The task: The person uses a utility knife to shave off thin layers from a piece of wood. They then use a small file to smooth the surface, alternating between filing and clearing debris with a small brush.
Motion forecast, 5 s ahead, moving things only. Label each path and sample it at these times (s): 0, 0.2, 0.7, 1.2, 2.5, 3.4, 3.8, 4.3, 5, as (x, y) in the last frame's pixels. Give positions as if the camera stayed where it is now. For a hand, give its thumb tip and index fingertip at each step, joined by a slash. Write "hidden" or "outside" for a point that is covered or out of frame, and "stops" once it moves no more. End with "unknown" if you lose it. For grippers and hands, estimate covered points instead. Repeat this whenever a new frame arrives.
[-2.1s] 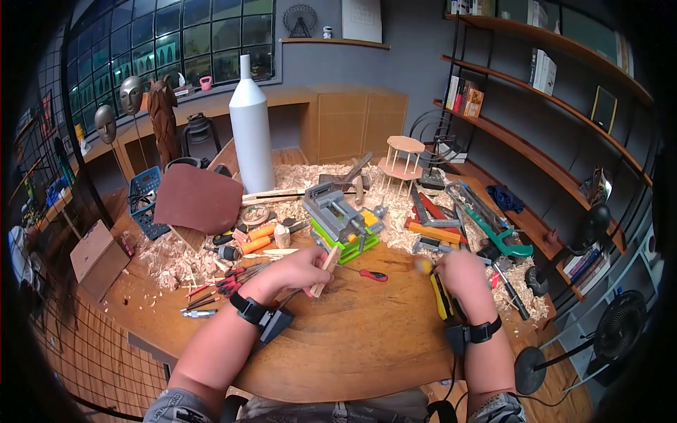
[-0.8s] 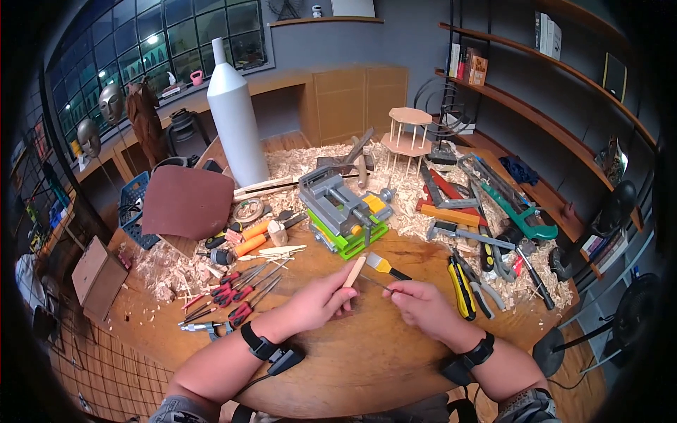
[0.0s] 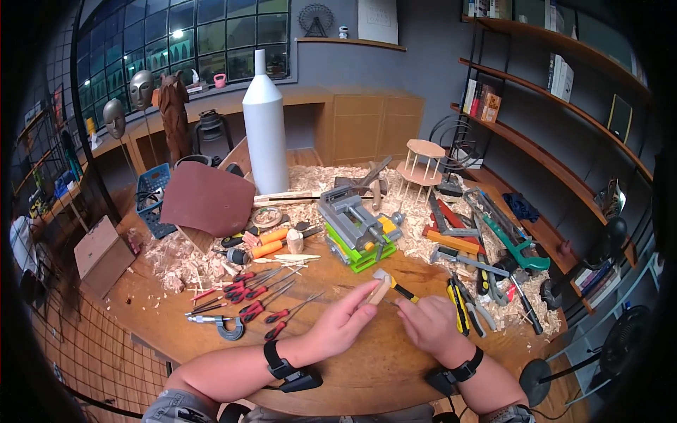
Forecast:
small flat wooden stick: (374, 297) (377, 297) (384, 280) (380, 313) (377, 296) (378, 306) (377, 300) (378, 310) (381, 299)
small red-handled file: (398, 304) (395, 306) (399, 298) (402, 317) (391, 313) (388, 319) (400, 306) (396, 318) (399, 307)
left hand: (373, 310)/(376, 283) (373, 311)/(380, 283) (362, 287)/(368, 269) (367, 317)/(379, 297) (370, 317)/(378, 295) (368, 318)/(377, 299) (367, 304)/(370, 268) (373, 325)/(386, 300) (378, 313)/(388, 291)
right hand: (399, 314)/(399, 303) (394, 315)/(394, 305) (409, 306)/(404, 294) (393, 314)/(388, 309) (402, 320)/(399, 311) (393, 323)/(391, 315) (403, 308)/(401, 302) (402, 321)/(394, 328) (399, 308)/(395, 303)

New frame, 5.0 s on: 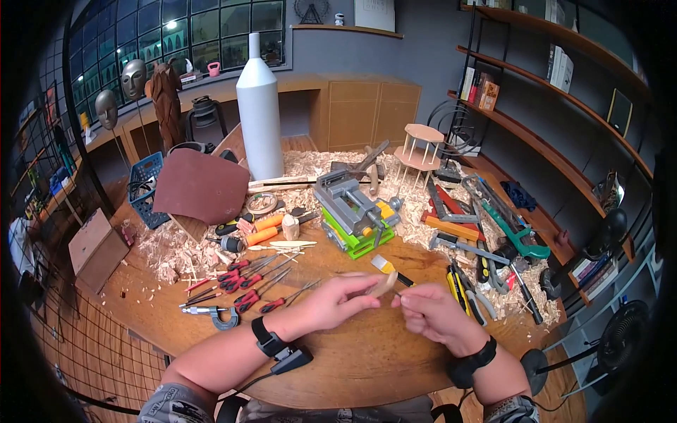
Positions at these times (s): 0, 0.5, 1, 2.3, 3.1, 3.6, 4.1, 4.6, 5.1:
small flat wooden stick: (381, 287) (374, 276) (365, 270) (367, 270) (352, 250) (344, 256) (352, 263) stops
small red-handled file: (399, 295) (395, 280) (383, 277) (379, 270) (387, 275) (399, 277) (394, 282) (394, 280) (385, 288)
left hand: (378, 301)/(388, 277) (377, 291)/(384, 275) (365, 286)/(376, 266) (364, 285)/(376, 272) (345, 253)/(355, 250) (335, 252)/(361, 254) (344, 260)/(369, 264) (343, 263)/(366, 268) (351, 273)/(357, 271)
right hand: (399, 295)/(395, 290) (395, 289)/(394, 279) (389, 286)/(383, 283) (384, 272)/(374, 279) (393, 280)/(381, 290) (402, 283)/(398, 282) (392, 291)/(395, 282) (398, 285)/(389, 284) (390, 295)/(388, 286)

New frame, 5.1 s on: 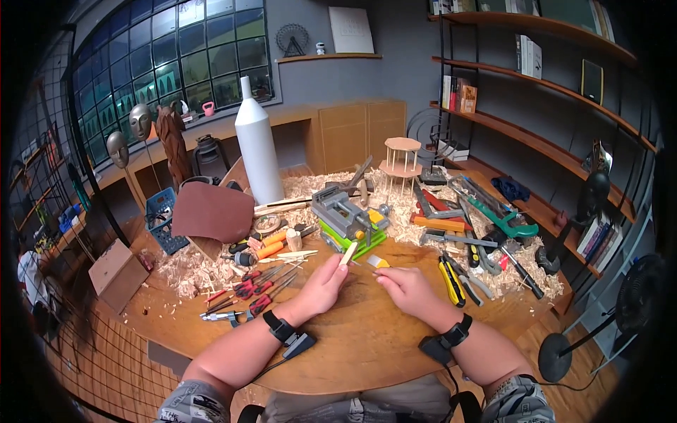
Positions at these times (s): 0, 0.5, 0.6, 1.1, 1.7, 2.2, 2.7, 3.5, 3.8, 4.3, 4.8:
left hand: (345, 265)/(352, 265) (345, 265)/(352, 265) (345, 265)/(351, 263) (347, 264)/(353, 264) (347, 266)/(348, 268) (341, 260)/(357, 271) (346, 264)/(358, 267) (350, 263)/(358, 264) (349, 264)/(357, 275) (349, 264)/(353, 277) (351, 267)/(353, 279)
right hand: (381, 279)/(378, 272) (378, 280)/(374, 273) (377, 279)/(372, 274) (378, 282)/(378, 271) (377, 281)/(371, 277) (379, 283)/(378, 274) (382, 280)/(380, 271) (379, 281)/(379, 273) (381, 281)/(381, 271) (378, 279)/(372, 278) (379, 277)/(369, 284)

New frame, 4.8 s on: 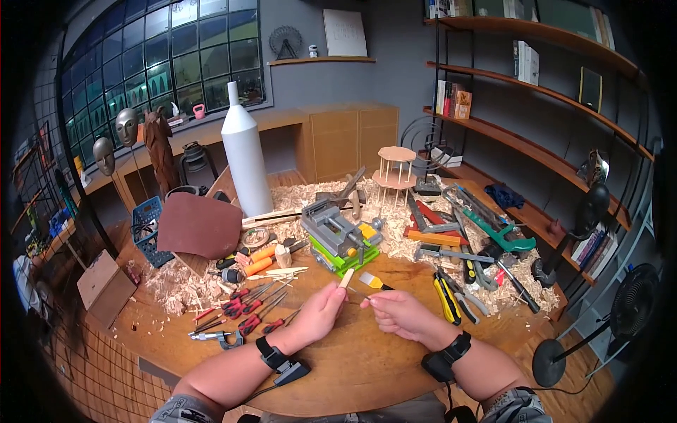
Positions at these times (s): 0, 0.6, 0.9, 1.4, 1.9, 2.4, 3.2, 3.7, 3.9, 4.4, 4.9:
small flat wooden stick: (344, 283) (346, 291) (346, 288) (348, 290) (345, 288) (351, 292) (354, 293) (342, 283) (340, 283) (356, 296) (357, 296)
small red-handled file: (367, 298) (370, 301) (369, 300) (366, 300) (365, 296) (366, 301) (366, 304) (372, 314) stops
small yellow and black brush: (385, 288) (385, 288) (385, 288) (385, 288) (385, 288) (385, 288) (385, 288) (385, 288) (387, 290) (423, 231) (450, 232)
left hand: (343, 290)/(345, 301) (348, 298)/(348, 308) (346, 294)/(350, 301) (343, 296)/(342, 307) (344, 295)/(346, 307) (348, 301)/(341, 308) (350, 302)/(346, 309) (334, 284)/(344, 305) (332, 284)/(343, 303) (348, 296)/(353, 315) (349, 295)/(353, 316)
right hand: (372, 300)/(362, 307) (373, 303)/(364, 309) (372, 306)/(363, 307) (372, 304)/(366, 297) (371, 306)/(365, 295) (369, 306)/(361, 305) (368, 309)/(362, 315) (399, 299)/(408, 291) (402, 304)/(409, 295) (435, 236)/(439, 234) (454, 226)/(459, 228)

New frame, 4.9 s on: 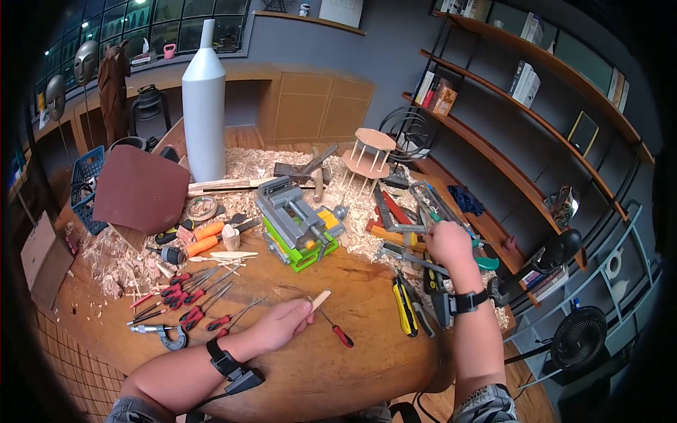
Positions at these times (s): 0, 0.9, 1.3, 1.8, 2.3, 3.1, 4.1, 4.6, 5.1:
small yellow and black brush: (425, 244) (368, 270) stops
digital caliper: (417, 259) (419, 255) (425, 248) (433, 237) (422, 225) (417, 226) (420, 225) (427, 219) (377, 258)
right hand: (427, 235)/(431, 237) (427, 266)/(433, 262) (435, 259)/(439, 254) (440, 250)/(444, 250) (423, 247)/(421, 246) (431, 250)/(433, 244) (476, 239)/(418, 249) (476, 233)/(421, 236) (428, 284)/(396, 265)

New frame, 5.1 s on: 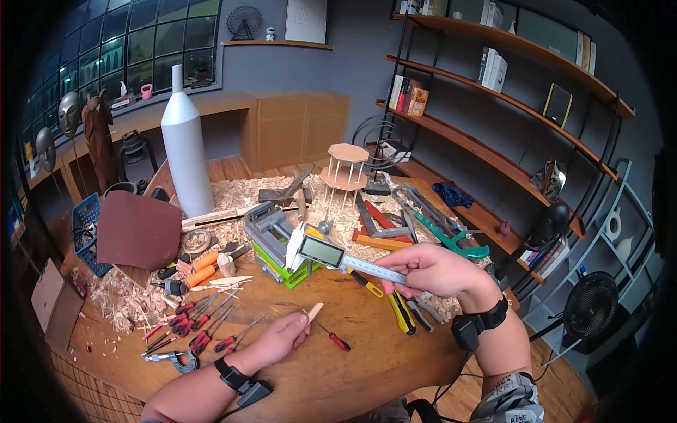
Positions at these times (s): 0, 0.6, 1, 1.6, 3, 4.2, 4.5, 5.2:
small flat wooden stick: (311, 315) (312, 315) (311, 315) (294, 306) (236, 278) (230, 277) (235, 280) (250, 285)
small yellow and black brush: (360, 279) (360, 279) (360, 279) (358, 272) (350, 274) (324, 289) (318, 338) (377, 318)
digital caliper: (353, 263) (424, 243) (420, 254) (409, 252) stops
left hand: (304, 316)/(308, 335) (305, 317)/(308, 335) (304, 317)/(307, 335) (285, 303)/(295, 324) (227, 274)/(246, 285) (222, 275)/(241, 284) (227, 276)/(245, 285) (240, 281)/(258, 293)
right hand: (404, 280)/(372, 267) (431, 249)/(431, 245) (426, 265)/(430, 262) (371, 283)/(371, 278) (354, 282)/(359, 281) (338, 298)/(332, 290) (342, 328)/(331, 322) (396, 308)/(387, 302)

